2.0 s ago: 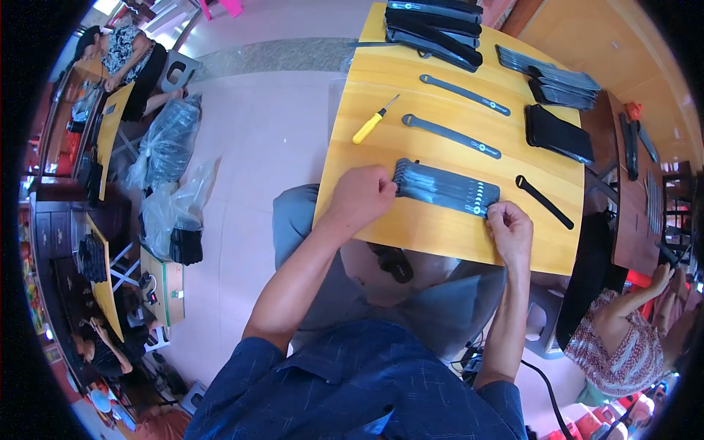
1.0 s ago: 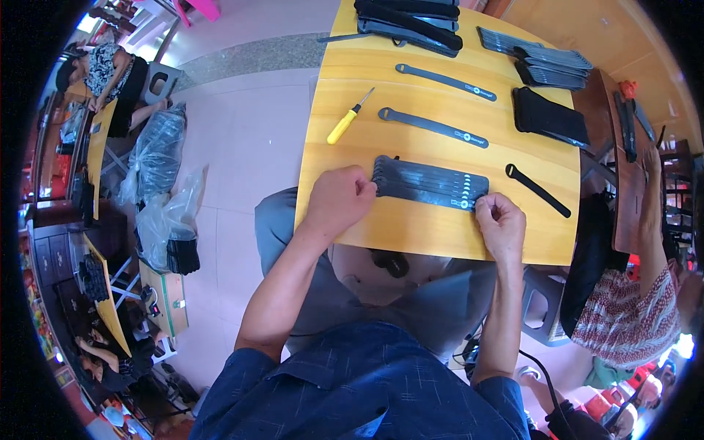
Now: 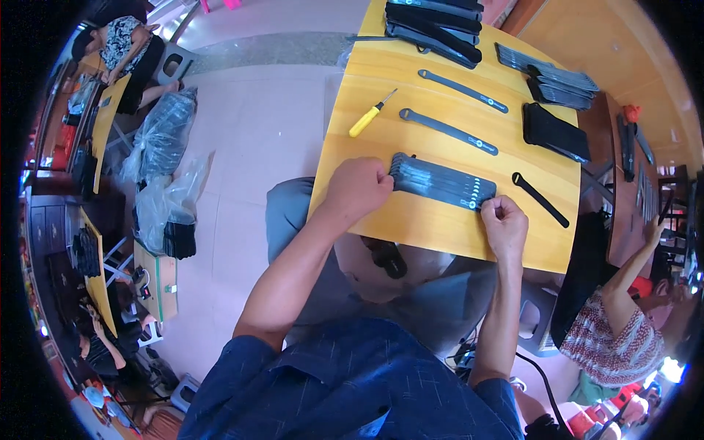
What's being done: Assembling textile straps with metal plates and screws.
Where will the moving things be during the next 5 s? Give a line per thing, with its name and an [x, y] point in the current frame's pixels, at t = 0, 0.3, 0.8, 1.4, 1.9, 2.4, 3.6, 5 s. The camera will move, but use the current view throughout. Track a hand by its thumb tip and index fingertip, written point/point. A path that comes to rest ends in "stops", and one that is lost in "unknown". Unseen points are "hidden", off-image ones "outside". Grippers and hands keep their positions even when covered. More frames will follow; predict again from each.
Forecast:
left hand: [387, 181]/[378, 185] [386, 180]/[377, 182] [425, 229]/[438, 192] [401, 223]/[390, 172] [396, 215]/[387, 171] [389, 217]/[387, 176] [379, 219]/[387, 180] [362, 234]/[352, 189]
right hand: [487, 203]/[487, 211] [492, 205]/[506, 201] [430, 225]/[442, 187] [434, 223]/[445, 185] [420, 222]/[440, 182] [392, 226]/[408, 183] [389, 234]/[403, 189] [489, 202]/[521, 180]

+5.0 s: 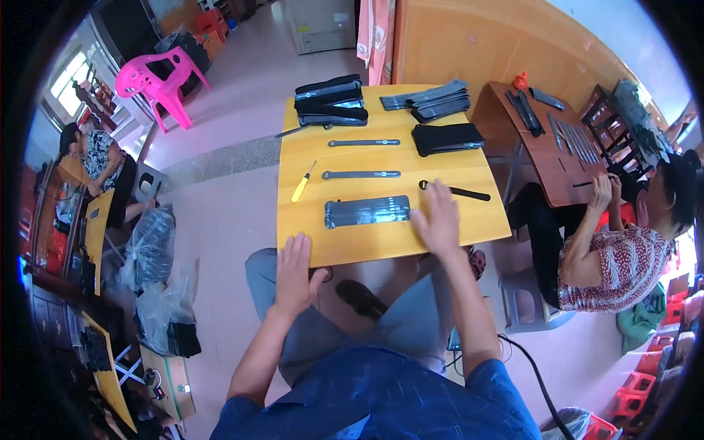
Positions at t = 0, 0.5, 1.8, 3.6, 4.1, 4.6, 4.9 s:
black hook-and-loop strap with logo: [458, 191] [456, 221] [367, 247] [366, 227] stops
left hand: [325, 272]/[306, 239] [341, 303]/[334, 278] [328, 248]/[330, 251] [329, 231]/[324, 237] stops
right hand: [413, 213]/[432, 185] [431, 242]/[447, 218] [410, 241]/[410, 239] [410, 222]/[411, 223] stops

